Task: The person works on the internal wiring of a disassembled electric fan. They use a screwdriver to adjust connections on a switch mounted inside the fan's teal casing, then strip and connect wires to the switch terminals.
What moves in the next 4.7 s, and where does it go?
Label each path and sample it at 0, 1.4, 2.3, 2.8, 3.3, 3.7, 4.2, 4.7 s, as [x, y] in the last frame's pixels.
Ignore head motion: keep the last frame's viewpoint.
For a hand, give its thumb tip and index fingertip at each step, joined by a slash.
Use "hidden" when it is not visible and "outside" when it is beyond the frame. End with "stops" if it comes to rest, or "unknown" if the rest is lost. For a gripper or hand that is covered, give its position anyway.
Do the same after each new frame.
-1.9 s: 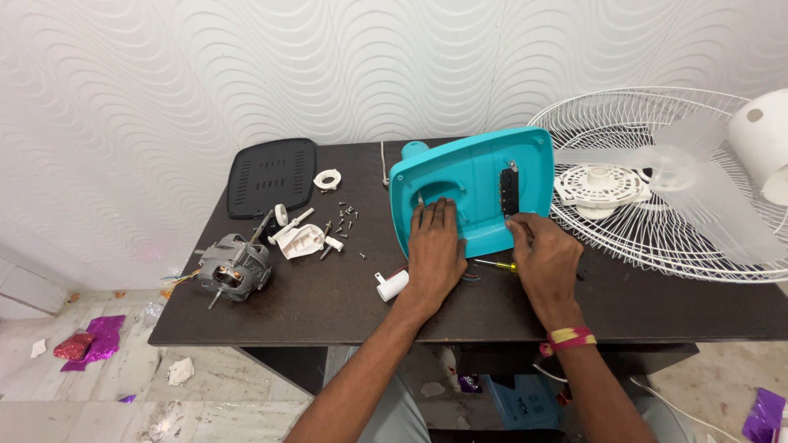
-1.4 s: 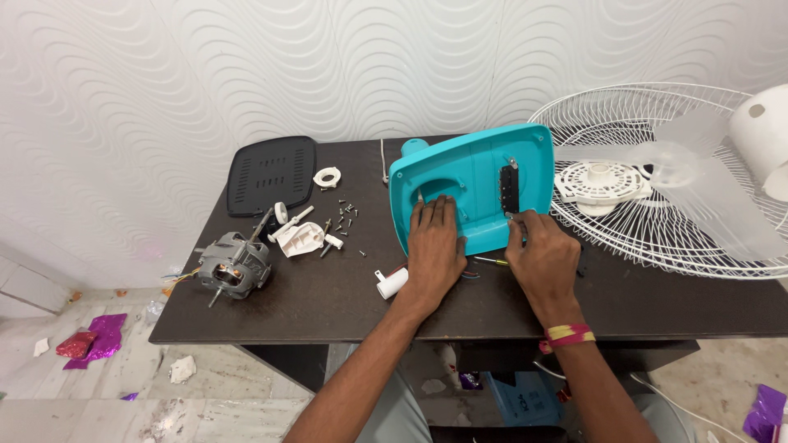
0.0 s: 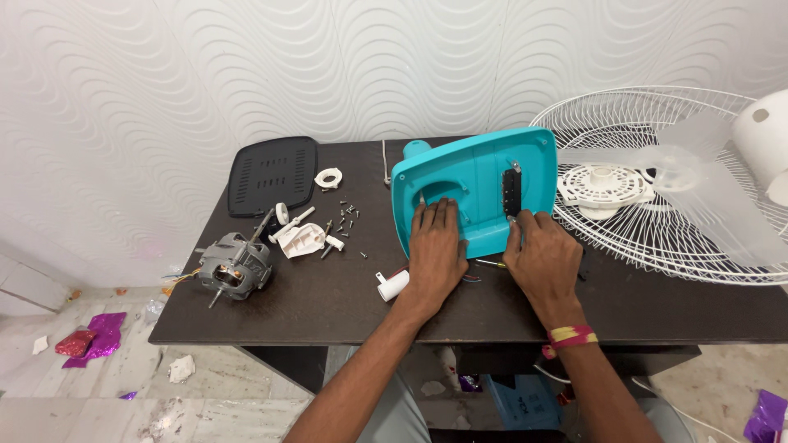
right hand: [515, 223]/[522, 223] [516, 225]/[522, 224] [516, 227]/[519, 223] [502, 233]/[525, 211] [504, 221]/[519, 207] [509, 229]/[522, 218] [513, 224]/[520, 225] [515, 226]/[517, 223]

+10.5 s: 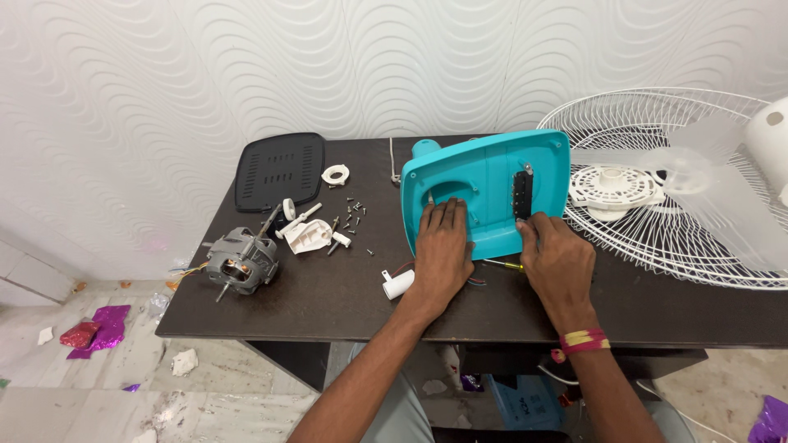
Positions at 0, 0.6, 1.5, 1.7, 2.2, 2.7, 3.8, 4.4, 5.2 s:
yellow-handled screwdriver: [512, 266] [512, 266] [512, 266] [512, 266] [512, 266] [512, 266] [512, 266] [512, 266] [530, 277]
left hand: [465, 246]/[459, 202] [464, 248]/[460, 203] [464, 249]/[459, 204] [463, 250]/[458, 206] [462, 249]/[458, 205] [463, 251]/[458, 204] [463, 250]/[458, 205] [464, 249]/[458, 204] [509, 242]/[457, 207]
right hand: [521, 224]/[532, 229] [523, 221]/[533, 231] [520, 228]/[534, 228] [524, 224]/[531, 232] [521, 225]/[531, 234] [522, 223]/[530, 230] [522, 225]/[531, 227] [523, 221]/[529, 228] [540, 283]/[537, 271]

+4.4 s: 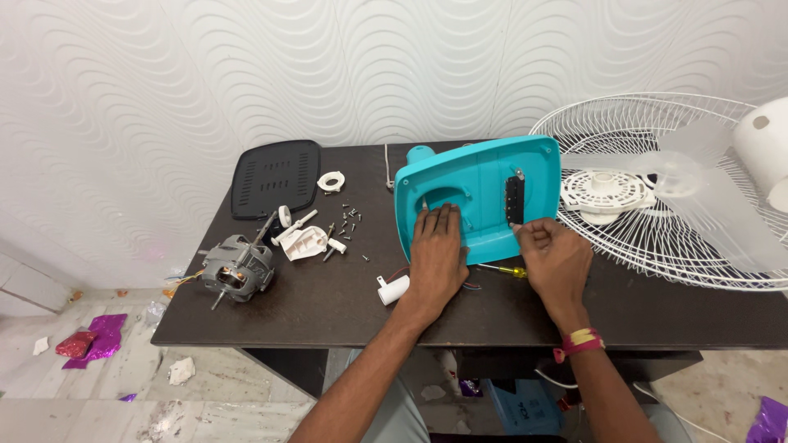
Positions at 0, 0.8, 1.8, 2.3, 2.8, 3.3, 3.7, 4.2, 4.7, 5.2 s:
teal fan base casing: [477, 202] [473, 202] [475, 199] [473, 197] [474, 198] [473, 195] [471, 187] stops
yellow-handled screwdriver: [508, 271] [524, 279] [549, 252] [544, 252] [539, 254] [533, 249] [527, 233] [527, 234] [527, 232] [521, 231]
left hand: [459, 252]/[453, 207] [504, 245]/[452, 211] [514, 228]/[455, 199] [514, 228]/[448, 196] [516, 226]/[449, 195] [509, 225]/[451, 194] [502, 218]/[447, 183] [495, 223]/[449, 181] stops
right hand: [517, 224]/[523, 231] [535, 285]/[532, 273] [554, 255]/[553, 244] [546, 258]/[547, 246] [537, 258]/[540, 249] [531, 253]/[535, 245] [529, 231]/[539, 232] [525, 241]/[535, 237] [524, 238]/[540, 244] [522, 237]/[533, 239]

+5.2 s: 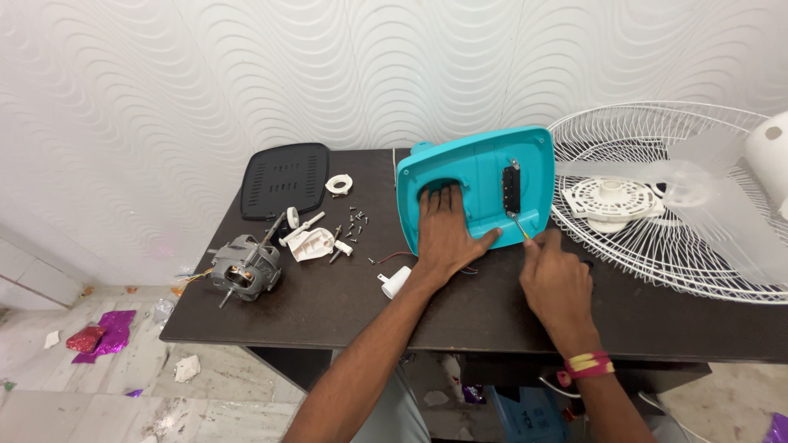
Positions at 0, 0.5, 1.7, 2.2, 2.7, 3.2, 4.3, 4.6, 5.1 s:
yellow-handled screwdriver: [527, 237] [526, 239] [519, 229] [520, 230] [526, 237] [526, 275] [512, 268] stops
white cable with colored wires: hidden hidden hidden hidden hidden hidden [421, 190] [422, 218] [424, 212]
left hand: [499, 231]/[453, 184] [500, 234]/[451, 184] [495, 238]/[451, 180] [494, 239]/[450, 182] [487, 236]/[451, 180] [469, 225]/[451, 179] [447, 212]/[449, 189] [403, 212]/[411, 200] [435, 260]/[432, 233]
right hand: [528, 244]/[539, 247] [522, 246]/[538, 256] [524, 239]/[530, 234] [524, 234]/[515, 236] [523, 243]/[517, 242] [519, 274]/[523, 258] [523, 222]/[545, 190] [539, 213]/[559, 196] [511, 233]/[512, 228]

